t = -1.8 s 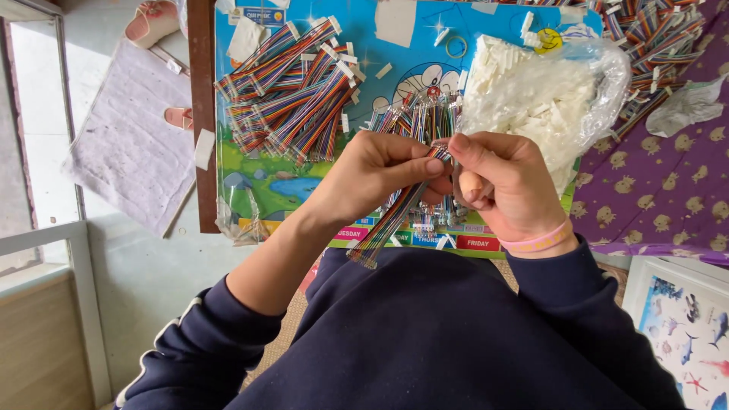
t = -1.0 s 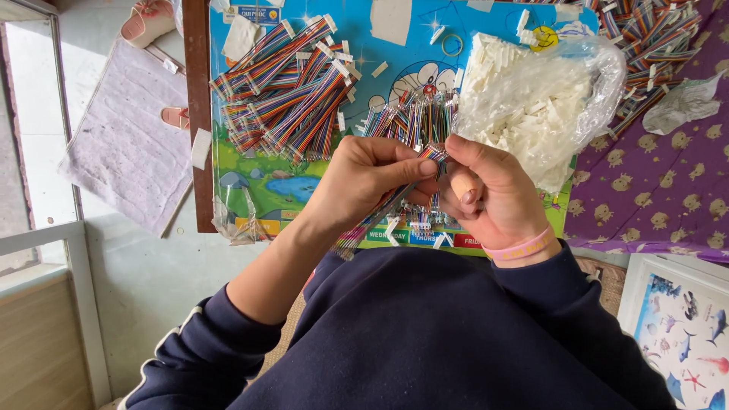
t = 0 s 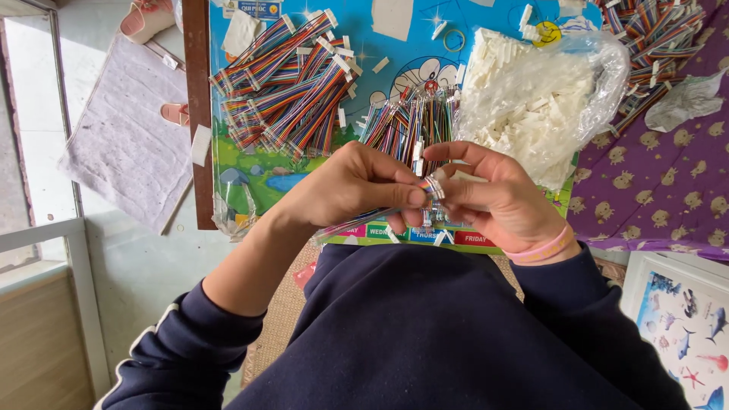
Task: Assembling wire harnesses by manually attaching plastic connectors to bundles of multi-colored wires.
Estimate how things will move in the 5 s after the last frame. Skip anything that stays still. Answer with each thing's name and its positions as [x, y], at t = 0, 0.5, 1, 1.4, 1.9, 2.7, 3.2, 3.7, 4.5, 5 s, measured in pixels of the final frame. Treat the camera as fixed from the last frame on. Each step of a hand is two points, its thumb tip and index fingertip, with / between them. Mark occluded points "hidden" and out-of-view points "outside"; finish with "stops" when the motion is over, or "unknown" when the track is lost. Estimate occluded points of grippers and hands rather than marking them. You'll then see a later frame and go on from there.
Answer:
multi-colored wire bundle: [374, 213] [364, 208] [361, 206] [360, 207] [361, 210] [382, 203] [383, 198] [328, 85] [330, 103] [330, 103]
multi-colored wire bundle: hidden hidden hidden hidden hidden hidden hidden hidden [432, 167] [421, 140]
handful of white plastic connectors: [469, 182] [482, 207] hidden hidden hidden [485, 188] [471, 192] [517, 183] hidden hidden
white plastic connector: hidden [439, 189] [436, 185] [439, 191] [437, 196] [444, 184] [439, 184] [349, 67] stops
left hand: [425, 203]/[426, 206] [420, 208]/[423, 210] [417, 205]/[420, 206] [418, 205]/[419, 209] [417, 205]/[421, 210] [423, 197]/[424, 221] [425, 189]/[415, 215] [349, 85]/[335, 34] [431, 199]/[425, 196] [432, 197]/[431, 224]
right hand: [440, 187]/[426, 159] [448, 190]/[436, 180] [446, 188]/[433, 177] [445, 197]/[436, 181] [444, 201]/[433, 188] [441, 190]/[439, 179] [433, 193]/[434, 184] [505, 137]/[489, 149] [434, 212]/[432, 223] [423, 219]/[434, 229]

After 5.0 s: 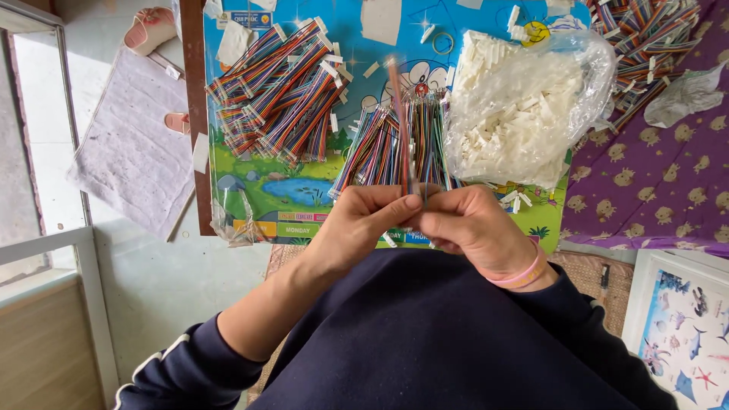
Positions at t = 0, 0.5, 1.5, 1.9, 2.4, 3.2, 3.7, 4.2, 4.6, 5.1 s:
multi-colored wire bundle: [406, 142] [407, 127] [390, 136] [388, 184] [407, 224] [384, 187] [382, 211] [364, 219] [359, 216] [357, 216]
handful of white plastic connectors: hidden hidden hidden hidden hidden [473, 191] [477, 205] [481, 217] [481, 221] [478, 226]
white plastic connector: hidden hidden hidden hidden hidden hidden [442, 188] [440, 198] [435, 200] [436, 207]
left hand: [417, 199]/[417, 225] [417, 208]/[445, 185] [418, 157]/[418, 180] [400, 124]/[409, 139] [447, 186]/[443, 201] [412, 147]/[421, 159] [430, 204]/[432, 211] [422, 215]/[421, 219] [415, 214]/[417, 219] [414, 218]/[419, 223]
right hand: [410, 221]/[422, 230] [415, 224]/[407, 225] [412, 216]/[424, 228] [428, 220]/[413, 223] [449, 155]/[441, 163] [465, 173]/[439, 142] [438, 196]/[429, 184] [450, 195]/[439, 188] [445, 203]/[433, 191] [443, 210]/[435, 200]

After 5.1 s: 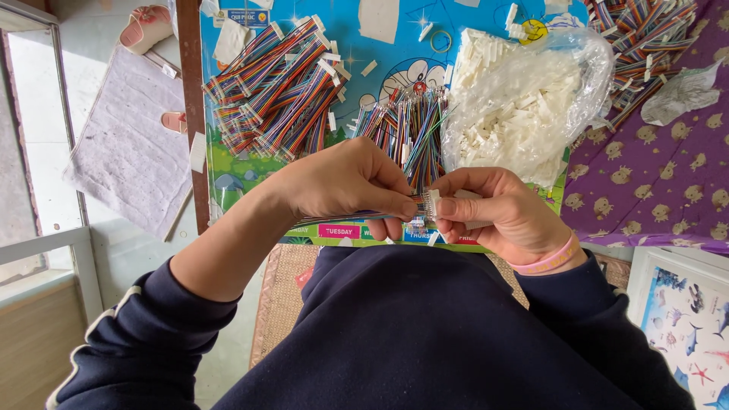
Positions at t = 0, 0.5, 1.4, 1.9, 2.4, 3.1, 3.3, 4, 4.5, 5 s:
multi-colored wire bundle: [355, 214] [361, 217] [357, 213] [363, 204] [374, 186] [239, 38] stops
multi-colored wire bundle: hidden hidden hidden hidden [420, 145] [420, 145] [414, 148] [392, 198] [389, 140] [363, 131]
handful of white plastic connectors: [476, 223] [484, 218] [470, 196] [461, 196] [464, 183] hidden hidden hidden hidden hidden
white plastic connector: [434, 204] [442, 194] [430, 195] [420, 190] [423, 169] outside stops
left hand: [413, 216]/[417, 220] [421, 207]/[421, 218] [418, 208]/[417, 218] [409, 203]/[401, 226] [407, 181]/[398, 201] [407, 184]/[393, 184] [405, 176]/[384, 189] [375, 150]/[381, 201] [412, 182]/[406, 187] [407, 134]/[400, 181]
right hand: [441, 208]/[433, 197] [449, 195]/[440, 189] [430, 206]/[430, 197] [418, 200]/[418, 193] [428, 179]/[427, 173] [442, 179]/[440, 192] [411, 183]/[418, 210] [412, 225]/[417, 261] [407, 217]/[409, 229] [403, 210]/[411, 230]

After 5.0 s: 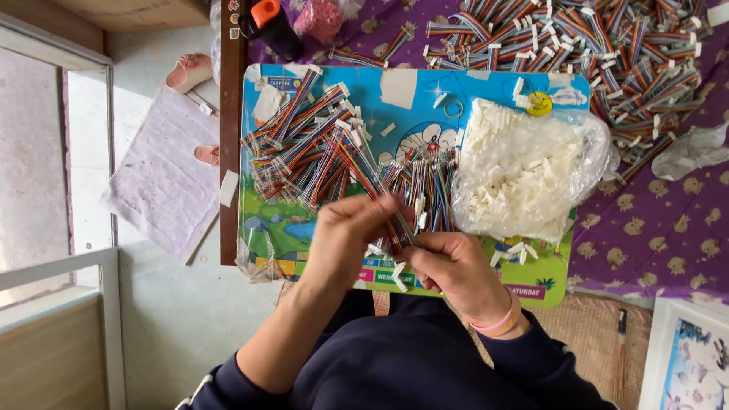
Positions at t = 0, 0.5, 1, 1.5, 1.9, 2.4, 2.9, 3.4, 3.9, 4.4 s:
multi-colored wire bundle: [374, 188] [382, 158] [378, 177] [376, 213] [385, 249] [374, 261] [369, 255] [370, 258] [374, 269] [352, 255]
handful of white plastic connectors: hidden hidden hidden hidden hidden hidden [444, 241] [447, 256] [436, 263] hidden
left hand: [407, 190]/[403, 226] [422, 175]/[409, 208] [371, 130]/[382, 143] [371, 153]/[385, 156] [414, 220]/[408, 232] [406, 230]/[404, 239] [401, 234]/[403, 240] [403, 240]/[406, 245] [414, 259]/[413, 265] [403, 250]/[405, 252]
right hand: [406, 252]/[413, 269] [418, 222]/[427, 249] [405, 240]/[418, 269] [386, 273]/[413, 303] [415, 198]/[407, 203] [411, 206]/[404, 209] [433, 224]/[417, 205] [431, 233]/[420, 221] [412, 236]/[403, 222] [429, 235]/[417, 228]

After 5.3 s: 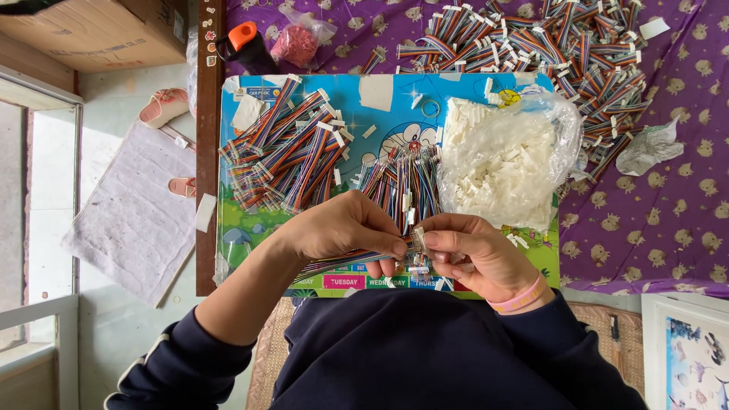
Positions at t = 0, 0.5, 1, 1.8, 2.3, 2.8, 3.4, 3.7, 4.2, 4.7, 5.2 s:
multi-colored wire bundle: [353, 259] [351, 256] [360, 255] [369, 244] [372, 229] [289, 172] stops
multi-colored wire bundle: hidden hidden hidden hidden hidden hidden [391, 223] [393, 223] [402, 227] [443, 186] [405, 155]
white plastic connector: [419, 238] [417, 237] [421, 235] [414, 231] [413, 214] [330, 156] stops
left hand: [407, 256]/[408, 256] [404, 250]/[405, 254] [410, 247]/[408, 260] [404, 240]/[399, 261] [400, 225]/[392, 239] [361, 219]/[346, 222] [384, 208]/[377, 227] [397, 244]/[389, 258] [392, 204]/[398, 199] [420, 231]/[408, 207] [424, 178]/[423, 204]
right hand: [430, 238]/[418, 229] [423, 239]/[413, 231] [422, 238]/[418, 233] [411, 239]/[409, 232] [410, 221]/[410, 217] [426, 204]/[413, 210] [413, 236]/[422, 258] [422, 239]/[437, 262] [439, 226]/[441, 242] [471, 194]/[466, 199] [439, 223]/[442, 244]

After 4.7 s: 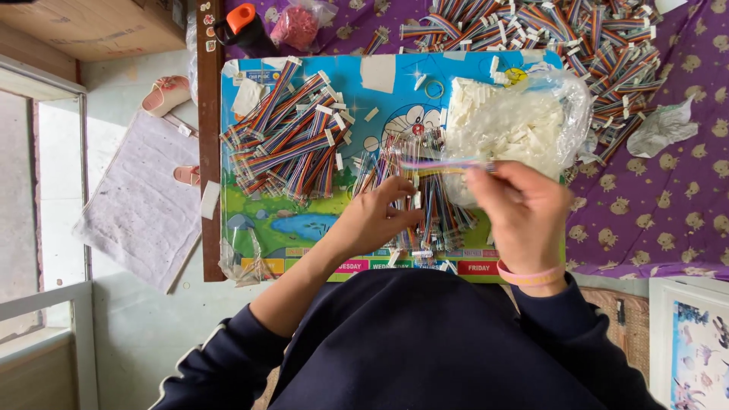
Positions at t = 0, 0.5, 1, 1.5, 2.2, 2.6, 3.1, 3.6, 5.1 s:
multi-colored wire bundle: [447, 166] [407, 135] [411, 135] [403, 157] [404, 228] [405, 237] [401, 238] [392, 242] [389, 236]
left hand: [423, 213]/[411, 190] [427, 157]/[426, 184] [446, 184]/[443, 202] [379, 95]/[396, 100] [443, 194]/[442, 206] [445, 203]/[444, 213] [430, 206]/[427, 212] [434, 208]/[431, 217] [437, 204]/[434, 215]
right hand: [475, 174]/[470, 179] [442, 204]/[445, 225] [431, 207]/[435, 232] [427, 219]/[434, 248] [451, 174]/[445, 186] [447, 178]/[439, 183] [447, 179]/[436, 194] [435, 175]/[427, 196] [443, 174]/[430, 195]

